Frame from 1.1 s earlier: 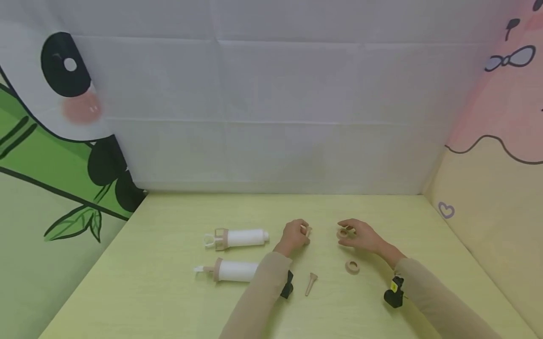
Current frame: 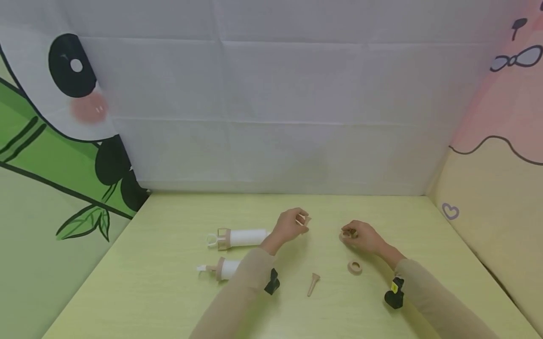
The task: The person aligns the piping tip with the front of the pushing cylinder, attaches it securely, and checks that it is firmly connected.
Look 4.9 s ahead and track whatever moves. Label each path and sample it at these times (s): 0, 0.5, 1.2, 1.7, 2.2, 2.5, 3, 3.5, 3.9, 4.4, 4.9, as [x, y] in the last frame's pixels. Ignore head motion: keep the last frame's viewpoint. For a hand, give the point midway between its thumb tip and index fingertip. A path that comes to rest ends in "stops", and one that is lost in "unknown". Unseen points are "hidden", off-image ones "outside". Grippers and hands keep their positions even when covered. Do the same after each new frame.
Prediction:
beige piping tip: [306, 221] [301, 220] [292, 224] [293, 227] [299, 227] [302, 227] [305, 228] [309, 227] [313, 227] stops
beige screw ring: [345, 235] [341, 228] [327, 231] [319, 231] [316, 232] [313, 231] stops
left hand: [300, 222] [296, 220] [289, 221] [287, 218] [292, 220] [294, 221] [296, 222] [298, 224] [303, 226] [302, 228] [300, 230]
right hand: [334, 234] [330, 226] [316, 229] [311, 230] [309, 231] [306, 231] [304, 229] stops

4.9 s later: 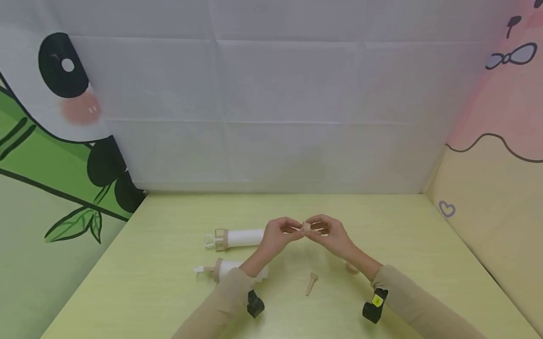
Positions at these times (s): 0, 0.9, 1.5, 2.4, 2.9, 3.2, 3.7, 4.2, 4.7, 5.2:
left hand: [296, 229] [296, 228] [295, 228] [270, 218] [252, 216] [243, 218] [230, 228] [226, 238] [225, 241] [226, 231]

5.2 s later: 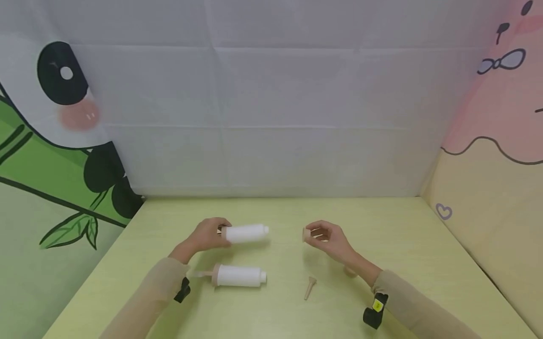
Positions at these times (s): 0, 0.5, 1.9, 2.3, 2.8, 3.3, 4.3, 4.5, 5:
white pushing cylinder with plunger: [240, 234] [246, 231] [263, 234] stops
left hand: [225, 235] [231, 234] [246, 236] [248, 236] stops

